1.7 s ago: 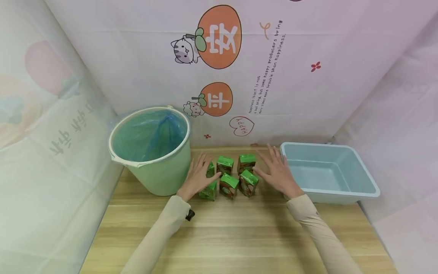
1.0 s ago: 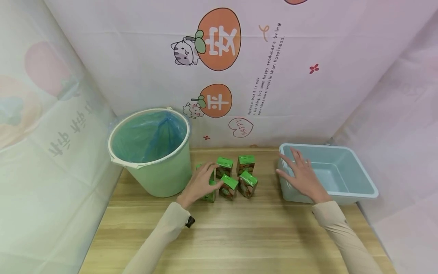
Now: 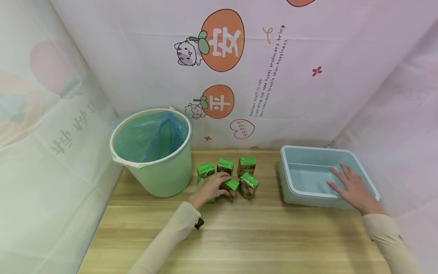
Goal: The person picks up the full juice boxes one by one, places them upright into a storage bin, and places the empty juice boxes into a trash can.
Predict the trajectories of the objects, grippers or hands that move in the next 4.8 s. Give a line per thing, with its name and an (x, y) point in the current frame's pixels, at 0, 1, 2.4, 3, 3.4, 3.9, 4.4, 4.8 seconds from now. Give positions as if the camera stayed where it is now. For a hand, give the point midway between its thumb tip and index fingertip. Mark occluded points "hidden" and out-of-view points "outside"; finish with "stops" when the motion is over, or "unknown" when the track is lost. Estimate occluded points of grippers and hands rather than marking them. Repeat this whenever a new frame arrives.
green juice box: (231, 190) (231, 189) (234, 181) (244, 176) (253, 173) (271, 169) (288, 170) (298, 167)
left hand: (235, 185) (234, 184) (239, 177) (250, 172) (259, 169) (278, 164) (296, 163) (305, 161)
right hand: (333, 175) (349, 181) stops

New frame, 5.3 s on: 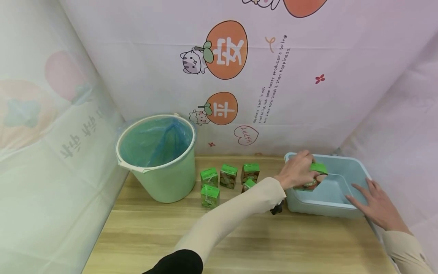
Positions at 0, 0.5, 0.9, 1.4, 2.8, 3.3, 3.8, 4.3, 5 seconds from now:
green juice box: (314, 176) (318, 183) (316, 184) (313, 186) (307, 191) stops
left hand: (321, 169) (323, 177) (320, 180) (318, 187) (310, 189) (313, 173) (296, 160) (276, 172) (269, 189)

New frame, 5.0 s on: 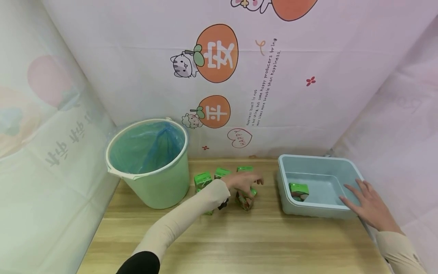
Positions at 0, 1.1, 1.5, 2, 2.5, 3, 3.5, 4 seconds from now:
green juice box: (246, 197) (246, 196) (246, 196) (247, 193) (252, 184) (258, 177) (276, 169) (292, 162)
left hand: (263, 192) (256, 198) (255, 196) (255, 191) (258, 180) (265, 171) (286, 163) (304, 157)

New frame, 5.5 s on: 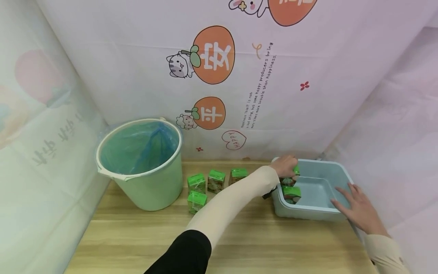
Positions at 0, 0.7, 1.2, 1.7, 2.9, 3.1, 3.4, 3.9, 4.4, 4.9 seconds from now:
left hand: (297, 172) (296, 181) (296, 182) unknown

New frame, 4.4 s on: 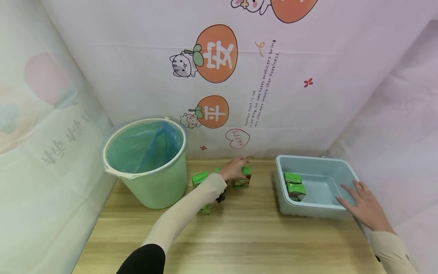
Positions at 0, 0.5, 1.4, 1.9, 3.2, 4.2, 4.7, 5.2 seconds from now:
green juice box: (242, 177) (243, 177) (245, 177) (248, 169) (282, 159) (312, 171) (323, 180) (326, 187)
left hand: (253, 170) (250, 173) (250, 175) (254, 166) (288, 154) (316, 168) (329, 174) (334, 181)

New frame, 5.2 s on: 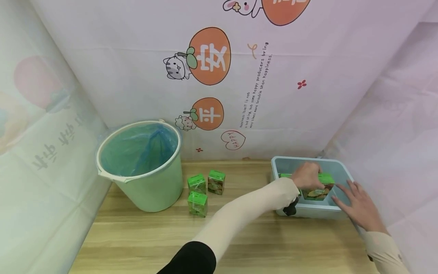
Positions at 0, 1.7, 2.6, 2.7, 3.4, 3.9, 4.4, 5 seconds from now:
green juice box: (320, 187) (312, 199) stops
left hand: (328, 182) (315, 198) (311, 184) (307, 181) (272, 177) (253, 175) (230, 178) (221, 178)

